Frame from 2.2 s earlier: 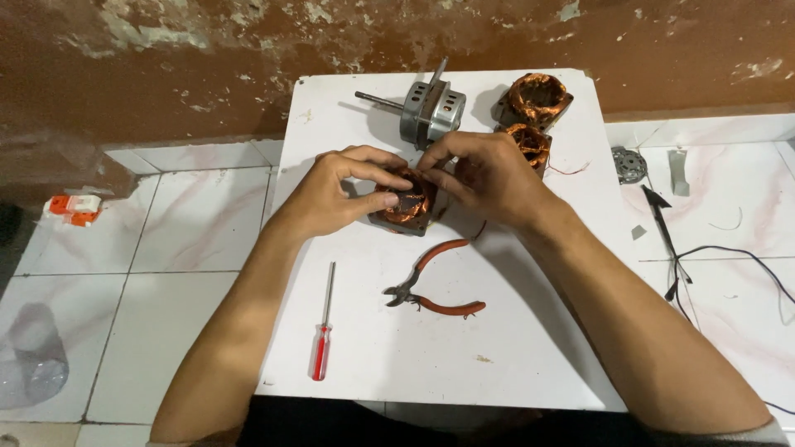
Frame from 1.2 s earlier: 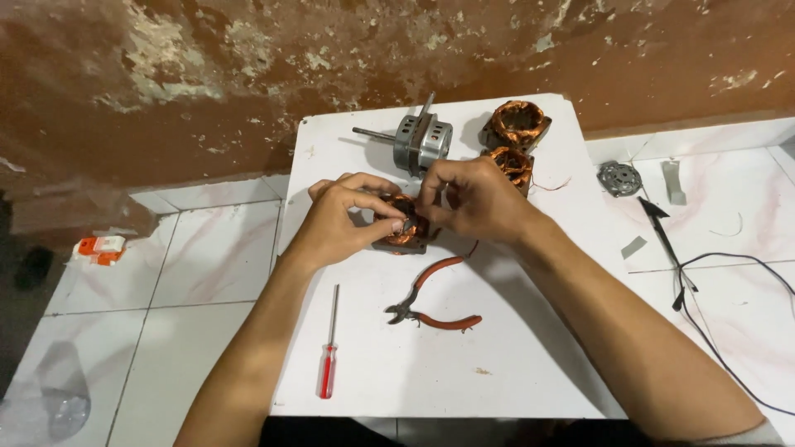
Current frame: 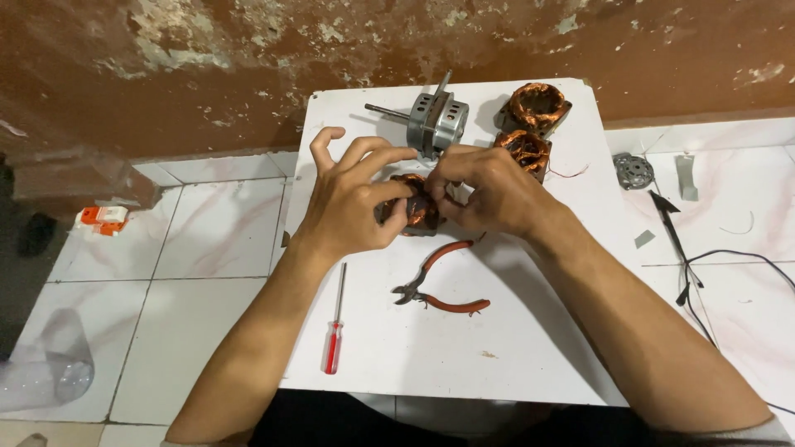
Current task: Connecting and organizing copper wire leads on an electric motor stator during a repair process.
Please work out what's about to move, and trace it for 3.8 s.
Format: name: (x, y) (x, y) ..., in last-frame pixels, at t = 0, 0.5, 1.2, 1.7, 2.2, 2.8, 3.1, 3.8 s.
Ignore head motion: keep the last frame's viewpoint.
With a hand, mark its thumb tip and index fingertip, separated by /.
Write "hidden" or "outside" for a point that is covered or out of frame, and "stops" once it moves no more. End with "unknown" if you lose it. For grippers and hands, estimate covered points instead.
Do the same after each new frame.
left hand: (405, 195)/(405, 197) (414, 209)/(408, 200) (419, 197)/(406, 199) (405, 198)/(403, 197) (405, 195)/(405, 195) (412, 207)/(410, 205) (414, 212)/(406, 204) (407, 211)/(405, 212)
right hand: (442, 204)/(441, 202) (439, 201)/(440, 202) (436, 201)/(439, 202) (433, 207)/(439, 207) (433, 223)/(441, 215) stops

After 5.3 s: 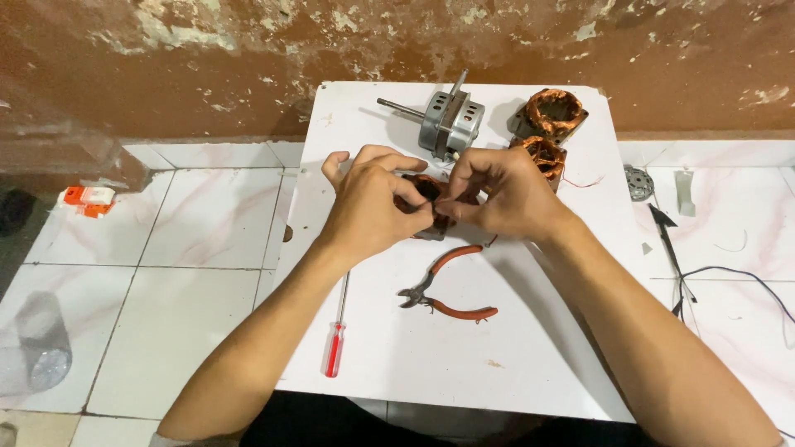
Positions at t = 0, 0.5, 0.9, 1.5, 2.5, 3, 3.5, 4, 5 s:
left hand: (428, 208)/(423, 208) (416, 211)/(416, 207) (417, 211)/(414, 207) (417, 209)/(411, 205) (419, 204)/(414, 206) (415, 200)/(410, 198) (417, 194)/(411, 197) (427, 193)/(415, 207) (431, 212)/(428, 213)
right hand: (446, 210)/(453, 200) (446, 213)/(452, 209) (447, 216)/(452, 214) (444, 216)/(450, 211) (433, 208)/(435, 207) (432, 205)/(438, 208) stops

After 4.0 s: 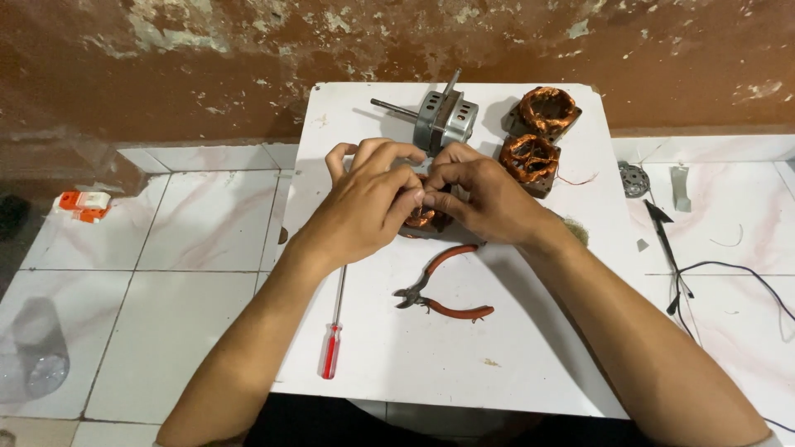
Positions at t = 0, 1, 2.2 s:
left hand: (420, 191)/(409, 205) (425, 210)/(422, 211) (419, 219)/(420, 197)
right hand: (426, 203)/(429, 206) (427, 202)/(436, 206) (442, 198)/(442, 196)

